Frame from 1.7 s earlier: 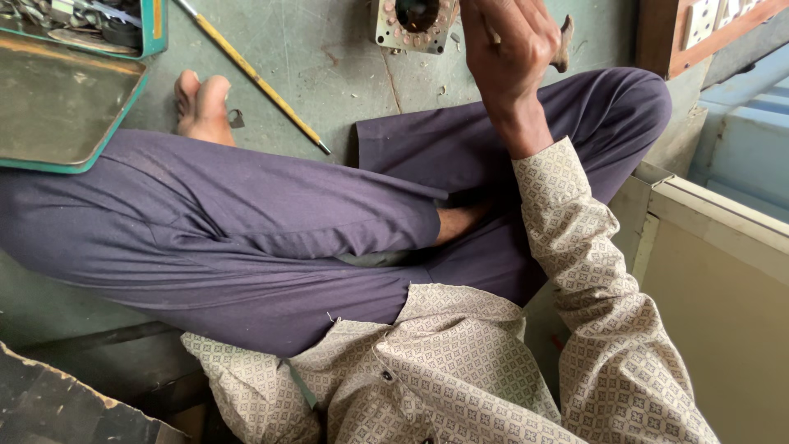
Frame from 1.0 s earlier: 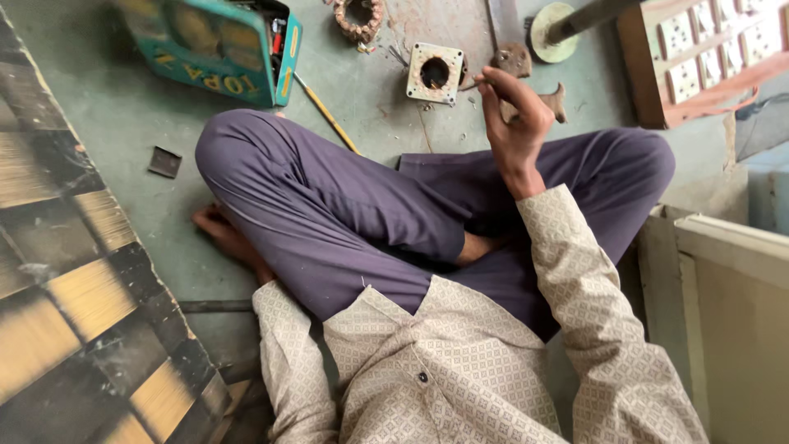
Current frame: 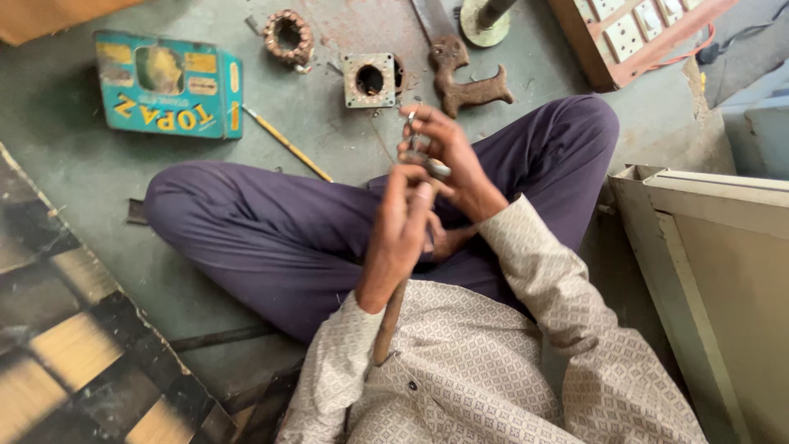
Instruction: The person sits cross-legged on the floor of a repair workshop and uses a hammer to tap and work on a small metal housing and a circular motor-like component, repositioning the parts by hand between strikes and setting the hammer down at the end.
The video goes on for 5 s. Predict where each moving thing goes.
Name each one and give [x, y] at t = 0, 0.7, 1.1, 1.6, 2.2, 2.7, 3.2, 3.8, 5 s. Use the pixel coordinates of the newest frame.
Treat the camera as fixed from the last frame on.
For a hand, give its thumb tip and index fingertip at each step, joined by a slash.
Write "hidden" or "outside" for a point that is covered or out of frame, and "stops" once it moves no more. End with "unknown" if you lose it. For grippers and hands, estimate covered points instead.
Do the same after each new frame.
wooden-handled hammer: [404, 265] [416, 263] [416, 262] [413, 257] [396, 264] [466, 214] [446, 156] [445, 154] [436, 177]
small steel punch: [412, 130] [393, 174] [393, 177] [372, 170] hidden hidden hidden hidden hidden
left hand: [421, 186]/[425, 178] [393, 241]/[405, 230] [391, 250]/[402, 245] [386, 176]/[373, 155] [338, 75]/[338, 72] [360, 52]/[347, 48] [357, 36]/[345, 26] [360, 33]/[349, 24] [383, 111]/[325, 84]
right hand: [418, 123]/[406, 108] [395, 166]/[376, 156] [396, 170]/[374, 163] [389, 166]/[383, 154] [443, 181]/[393, 183] [454, 145]/[444, 144] [446, 112]/[441, 120] [445, 112]/[440, 118] [445, 121]/[436, 124]

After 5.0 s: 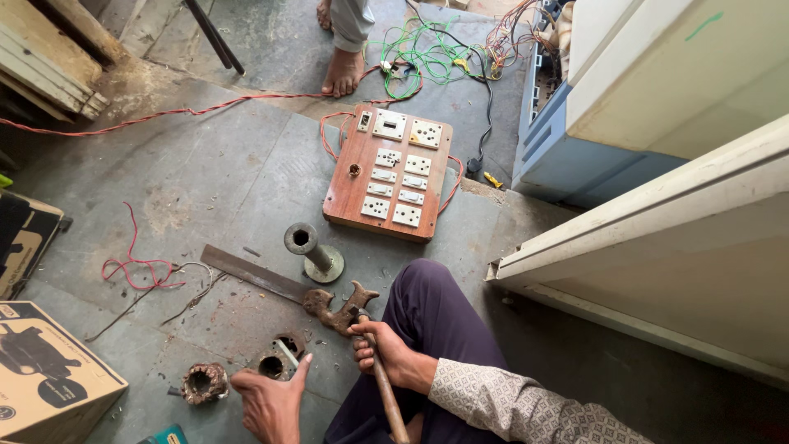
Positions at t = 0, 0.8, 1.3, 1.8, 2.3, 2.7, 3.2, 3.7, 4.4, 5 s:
wooden-handled hammer: [380, 370] [381, 375] [379, 375] [379, 374] [378, 370] [389, 363] [390, 361] [393, 361] stops
square metal motor housing: [276, 364] [279, 360] [277, 359] [254, 354] [245, 369] stops
left hand: [307, 358]/[252, 378] [308, 353]/[256, 361] [304, 352]/[259, 362] [282, 339]/[230, 358] [229, 418]/[258, 427] [397, 403]/[407, 431] [402, 405]/[410, 428] [403, 403]/[411, 418] [396, 409]/[403, 414] outside
right hand: [354, 327]/[351, 333] [355, 331]/[352, 335] [356, 331]/[352, 335] [356, 329]/[353, 334] [354, 326]/[354, 331] [362, 319]/[358, 324] stops

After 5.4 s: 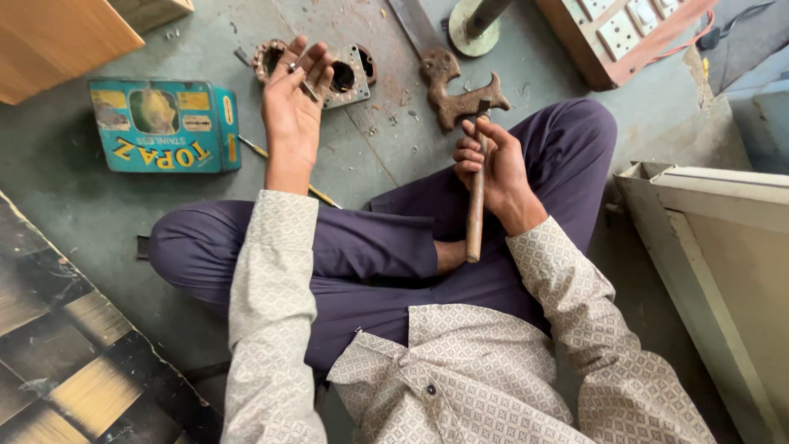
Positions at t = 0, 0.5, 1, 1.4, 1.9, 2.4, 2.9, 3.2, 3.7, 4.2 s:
wooden-handled hammer: [477, 185] [481, 181] [474, 187] [473, 188] [464, 178] [466, 160] [461, 164] [452, 130] [404, 90] [396, 78]
small steel punch: [306, 84] [316, 65] [336, 62] [346, 63] [351, 66] [350, 62] [353, 59] [354, 65] stops
left hand: [298, 61]/[302, 33] [330, 49]/[331, 38] [354, 56]/[347, 46] [361, 58]/[355, 52] [369, 65]/[361, 55] [364, 64]/[361, 56] [367, 62]/[355, 62] [372, 67]/[361, 60] stops
right hand: [481, 120]/[469, 126] [483, 119]/[469, 124] [469, 131]/[454, 135] [469, 131]/[454, 135] [464, 121]/[438, 141] [479, 131]/[454, 160] [466, 135]/[449, 152] [454, 118]/[442, 134] [405, 82]/[410, 109] [402, 81]/[407, 98]

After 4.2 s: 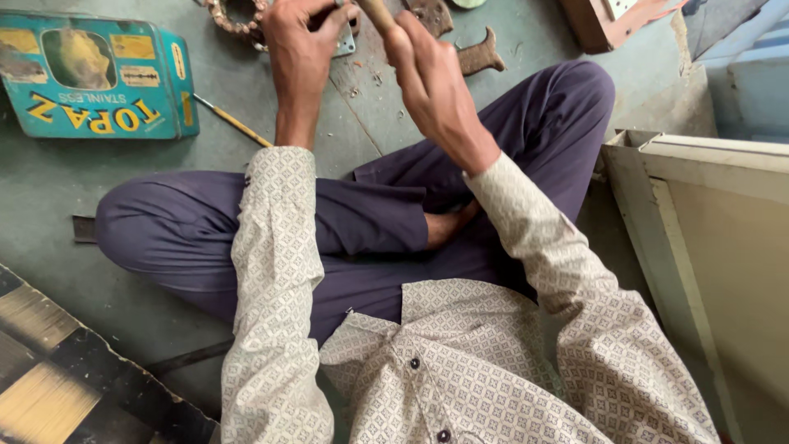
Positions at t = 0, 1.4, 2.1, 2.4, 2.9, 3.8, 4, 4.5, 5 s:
wooden-handled hammer: [385, 25] [378, 31] [452, 37] [465, 41] [715, 260] [511, 181] [508, 177] [512, 172] [543, 185]
small steel punch: [335, 6] hidden hidden hidden outside hidden hidden hidden hidden
square metal motor housing: [340, 35] [340, 35] [340, 35] [333, 29] [326, 17] [305, 24] [306, 21] [303, 24] [321, 10]
left hand: [353, 8]/outside [336, 15]/[327, 5] [321, 1]/[293, 16] outside/[283, 5] outside outside outside outside outside
right hand: [393, 29]/[397, 50] [390, 41]/[402, 59] [461, 44]/[447, 74] [481, 48]/[459, 86] [733, 269]/[667, 272] [514, 187]/[513, 199] [513, 182]/[512, 198] [514, 181]/[513, 192] [548, 195]/[533, 217]

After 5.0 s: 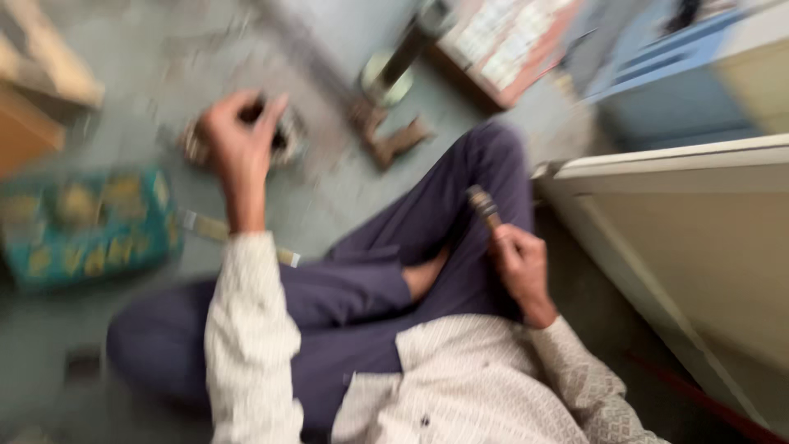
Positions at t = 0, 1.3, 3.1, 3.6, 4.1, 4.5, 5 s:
wooden-handled hammer: [493, 222] [490, 222] [336, 124] [325, 130] [354, 129] [376, 128] [329, 129]
square metal motor housing: [281, 133] [296, 145] [298, 144] [298, 144] [298, 144] [298, 144] [287, 141]
left hand: [282, 104]/[265, 105] [292, 120]/[280, 121] [293, 122]/[282, 125] [289, 125]/[281, 125] [292, 125]/[279, 137] [254, 126]/[251, 145] [260, 144]/[254, 137]
right hand: [499, 228]/[494, 250] [495, 219]/[486, 245] [346, 133]/[343, 133] [337, 135]/[347, 140] [359, 133]/[354, 141] [386, 132]/[383, 156] [343, 136]/[350, 145]

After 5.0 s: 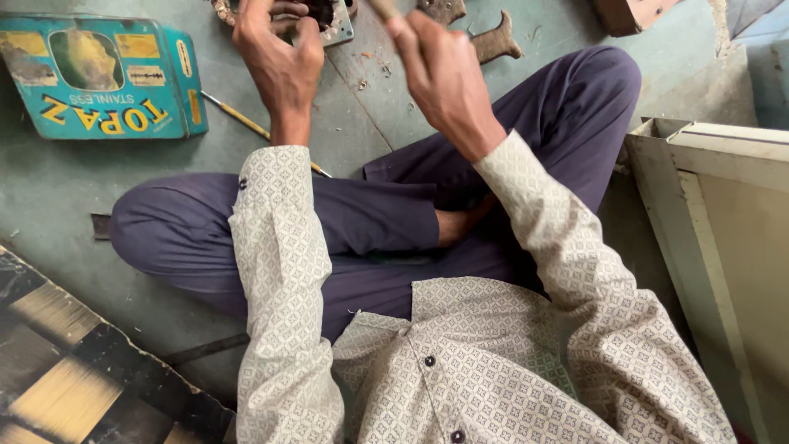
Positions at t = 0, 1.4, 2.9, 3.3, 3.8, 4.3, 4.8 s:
wooden-handled hammer: [386, 11] [440, 2] [434, 3] [439, 13] [438, 35] [458, 44] [454, 60]
left hand: [301, 19]/[295, 7] [340, 11]/outside outside outside outside/[174, 24] [95, 112]/[156, 110] [174, 121]/[214, 113]
right hand: [401, 26]/[408, 41] [454, 8]/[443, 54] [450, 9]/[441, 54] [450, 7]/[440, 52] [440, 22]/[440, 64] [465, 30]/[459, 76] [461, 45]/[454, 89]

